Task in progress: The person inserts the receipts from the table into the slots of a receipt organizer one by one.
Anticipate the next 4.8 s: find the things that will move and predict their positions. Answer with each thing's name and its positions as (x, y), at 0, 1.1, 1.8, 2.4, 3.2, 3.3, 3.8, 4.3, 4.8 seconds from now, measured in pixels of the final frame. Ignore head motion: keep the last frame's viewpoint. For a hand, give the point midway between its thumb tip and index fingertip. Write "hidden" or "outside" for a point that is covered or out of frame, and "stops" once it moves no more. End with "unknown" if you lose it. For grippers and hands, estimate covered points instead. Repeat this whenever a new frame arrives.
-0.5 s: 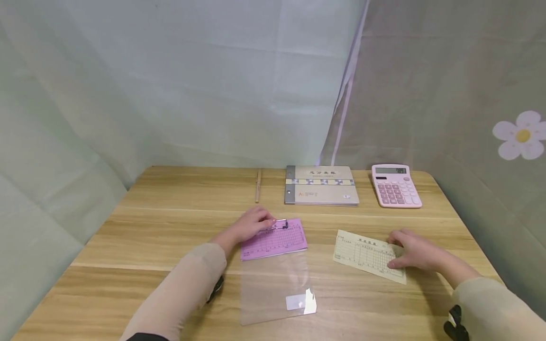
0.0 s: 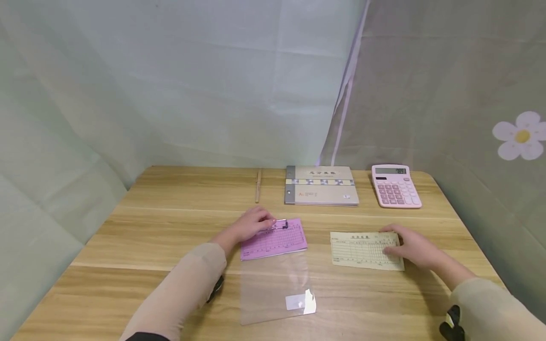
pale yellow receipt: (367, 251) (364, 223) (333, 225) (292, 248) (282, 252) (280, 252) (277, 251) stops
right hand: (373, 240) (373, 220) (342, 217) (300, 236) (292, 237) (289, 236) (288, 239) (286, 243) (281, 245)

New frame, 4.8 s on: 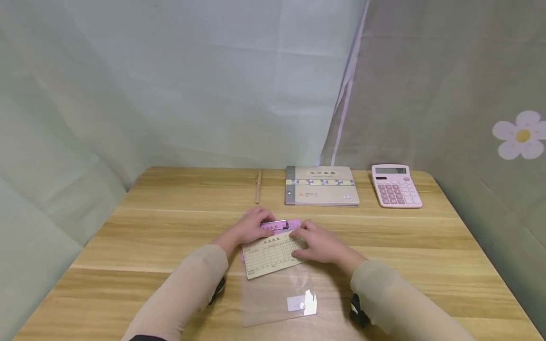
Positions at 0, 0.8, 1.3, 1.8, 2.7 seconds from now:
pale yellow receipt: (275, 254) (274, 253) (271, 251) (270, 244) (269, 240)
right hand: (281, 246) (282, 245) (280, 243) (278, 236) (280, 235)

